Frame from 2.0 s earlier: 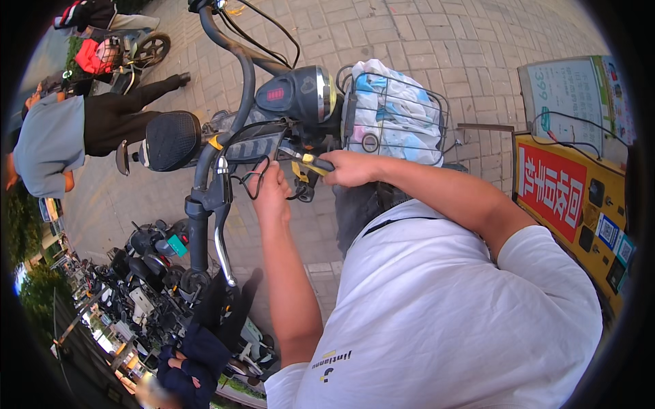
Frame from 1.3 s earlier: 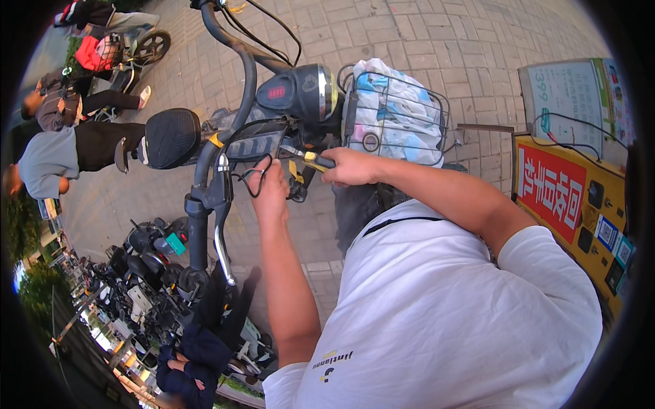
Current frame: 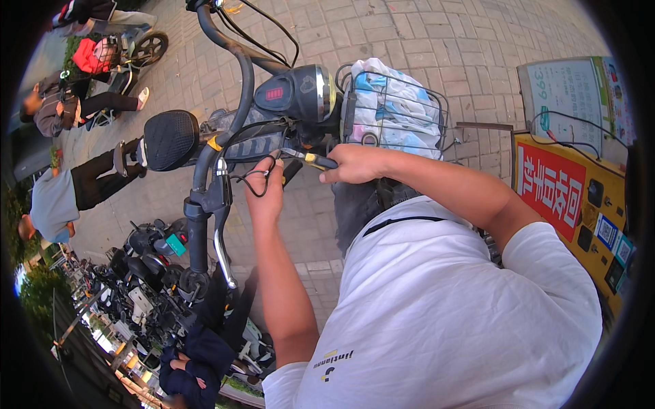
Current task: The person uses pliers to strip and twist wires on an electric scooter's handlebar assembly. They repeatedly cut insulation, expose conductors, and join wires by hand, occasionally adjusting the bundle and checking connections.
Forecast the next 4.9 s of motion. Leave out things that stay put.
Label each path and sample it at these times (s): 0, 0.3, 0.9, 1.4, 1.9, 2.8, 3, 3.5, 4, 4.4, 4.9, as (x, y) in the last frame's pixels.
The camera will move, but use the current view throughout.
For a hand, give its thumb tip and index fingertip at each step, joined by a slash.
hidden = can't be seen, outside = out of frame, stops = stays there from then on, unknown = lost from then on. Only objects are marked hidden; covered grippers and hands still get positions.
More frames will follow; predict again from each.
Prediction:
yellow and black pliers: (311, 158) (312, 160) (316, 159) (319, 159) (319, 159) (324, 157) (322, 157) (320, 156) (321, 157) (353, 160) (355, 154)
black throttle grip with wire: (291, 172) (290, 169) (294, 172) (290, 167) (289, 161) (294, 164) (292, 162) (290, 155) (288, 151) (296, 192) (324, 215)
left hand: (278, 162)/(278, 155) (279, 161)/(278, 153) (279, 162)/(277, 158) (279, 158)/(281, 154) (279, 161)/(281, 153) (283, 156)/(285, 149) (283, 157)/(285, 150) (279, 157)/(281, 150) (279, 161)/(281, 155) (277, 205)/(277, 200) (286, 152)/(300, 143)
right hand: (321, 180)/(337, 178) (319, 179)/(336, 181) (324, 180)/(338, 180) (328, 180)/(344, 180) (328, 182)/(345, 182) (334, 180)/(349, 179) (332, 179)/(350, 178) (328, 177)/(344, 182) (328, 177)/(344, 179) (359, 179)/(370, 180) (360, 175)/(373, 176)

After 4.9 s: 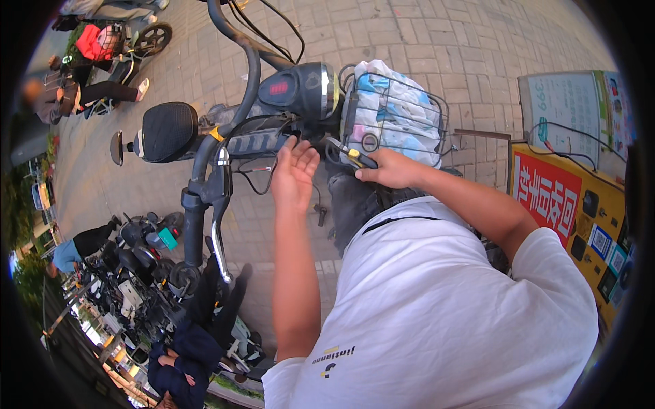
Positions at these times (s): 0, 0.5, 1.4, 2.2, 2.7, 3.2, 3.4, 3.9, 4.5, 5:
yellow and black pliers: (354, 154) (368, 149) (347, 144) (345, 151) (393, 118) (424, 97) (428, 110) (434, 141) (425, 132) (408, 69)
black electrical cable: (285, 127) (291, 121) (301, 121) (306, 126) (293, 130) hidden hidden hidden hidden (287, 142)
left hand: (285, 148)/(299, 140) (287, 124)/(299, 128) (307, 121)/(317, 122) (314, 127)/(319, 128) (296, 139)/(302, 139) (288, 164)/(290, 167) (286, 178)/(283, 182) (251, 199)/(249, 202) (254, 183)/(253, 195) (286, 151)/(293, 153)
right hand: (358, 175)/(371, 177) (369, 172)/(378, 174) (363, 174)/(366, 159) (358, 178)/(364, 170) (389, 137)/(396, 129) (423, 106)/(423, 100) (425, 118)/(426, 111) (425, 146)/(428, 145) (422, 135)/(425, 130) (414, 83)/(415, 76)

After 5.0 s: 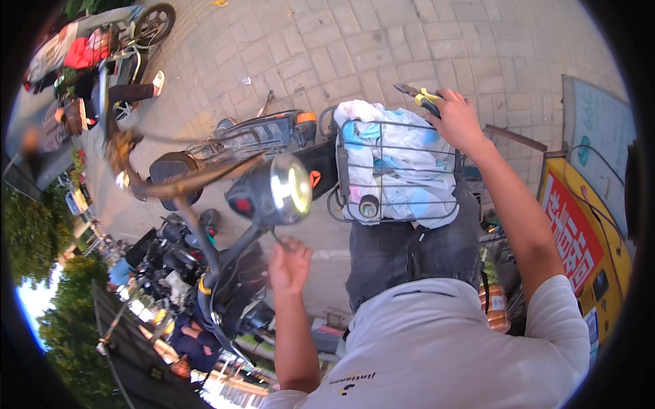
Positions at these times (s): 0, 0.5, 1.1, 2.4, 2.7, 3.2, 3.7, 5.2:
yellow and black pliers: (424, 98) (347, 233) (347, 231) (344, 238) (348, 234) (343, 232) (346, 232) (339, 234)
black electrical cable: (274, 235) (288, 208) (293, 207) (289, 207) (292, 207) (291, 208) (292, 207) (293, 216)
left hand: (275, 245)/(284, 240) (298, 215)/(305, 210) (303, 212)/(308, 208) (295, 213)/(303, 208) (296, 212)/(305, 206) (297, 213)/(306, 209) (298, 212)/(307, 208) (309, 228)/(315, 223)
right hand: (430, 121)/(433, 108) (374, 258)/(364, 241) (362, 253)/(370, 243) (363, 267)/(360, 251) (368, 258)/(371, 244) (363, 254)/(370, 241) (365, 258)/(368, 247) (359, 259)/(359, 246)

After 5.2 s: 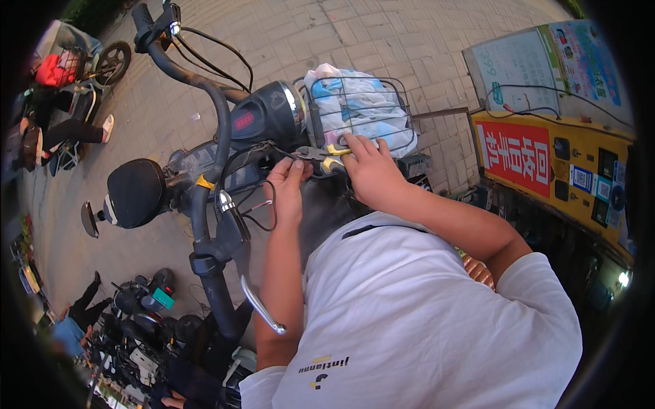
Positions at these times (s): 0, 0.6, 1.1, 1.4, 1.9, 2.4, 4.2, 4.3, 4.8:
yellow and black pliers: (330, 157) (327, 143) (329, 143) (331, 149) (329, 159) (338, 153) stops
black electrical cable: (283, 153) (285, 150) (287, 145) (287, 143) (285, 147) (293, 152) (293, 148) stops
right hand: (354, 179)/(351, 162) (350, 148)/(350, 138) (354, 156)/(355, 144) (356, 163)/(356, 158) (358, 180)/(351, 183) (361, 173)/(352, 157) (365, 172)/(360, 155) (365, 170)/(361, 154) (358, 163)/(359, 150)

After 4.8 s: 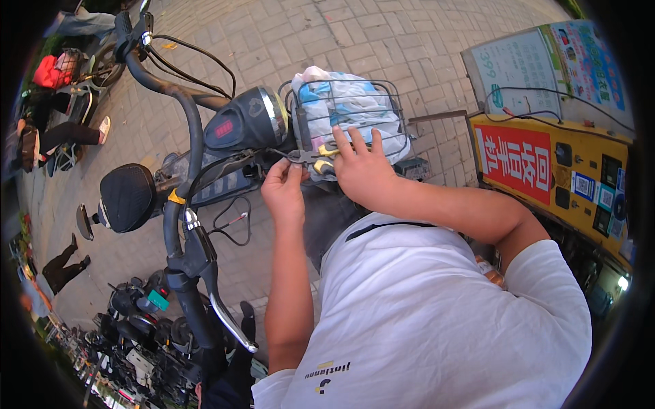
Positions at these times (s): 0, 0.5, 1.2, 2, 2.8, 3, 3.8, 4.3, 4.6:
yellow and black pliers: (321, 158) (320, 163) (317, 176) (357, 82) (276, 139) (282, 137) (279, 135) (278, 141) (280, 142)
black electrical cable: (278, 152) (279, 152) (271, 155) (263, 155) (262, 157) (264, 158) (271, 157) (269, 162) (272, 164)
left hand: (296, 161)/(295, 157) (294, 162)/(295, 157) (277, 164)/(285, 162) (279, 169)/(274, 150) (276, 172)/(266, 154) (278, 173)/(270, 157) (276, 170)/(273, 165) (278, 175)/(273, 174) (283, 178)/(276, 171)
right hand: (344, 170)/(347, 157) (347, 185)/(346, 175) (344, 198)/(332, 202) (346, 112)/(340, 106) (279, 165)/(279, 167) (279, 164)/(279, 166) (278, 162)/(283, 164) (281, 169)/(289, 171) (286, 169)/(288, 167)

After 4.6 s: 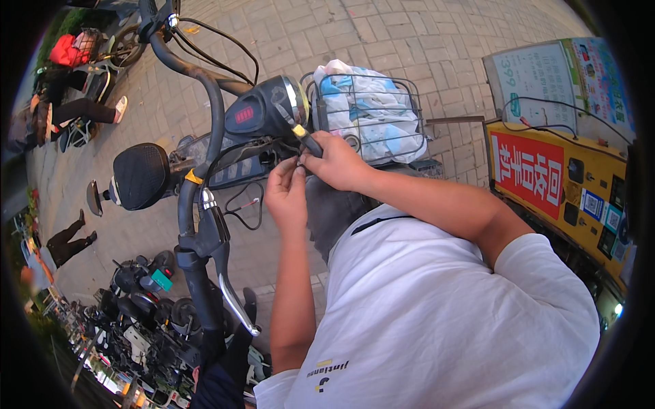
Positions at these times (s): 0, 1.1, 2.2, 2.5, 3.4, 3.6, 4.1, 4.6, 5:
yellow and black pliers: (299, 132) (303, 141) (298, 150) (296, 150) (299, 147) (298, 145) (305, 136) (297, 142) (287, 147)
left hand: (299, 167)/(293, 159) (292, 160)/(293, 152) (298, 170)/(295, 163) (298, 168)/(293, 160) (297, 159)/(294, 152) (296, 156)/(296, 155) (286, 157)/(290, 154) (299, 167)/(297, 153) (289, 160)/(287, 159)
right hand: (303, 158)/(306, 157) (302, 165)/(305, 156) (309, 168)/(302, 161) (309, 168)/(300, 159) (310, 169)/(304, 161) (309, 167)/(303, 160) (307, 162)/(309, 158) (308, 167)/(305, 158) (304, 163)/(291, 150)

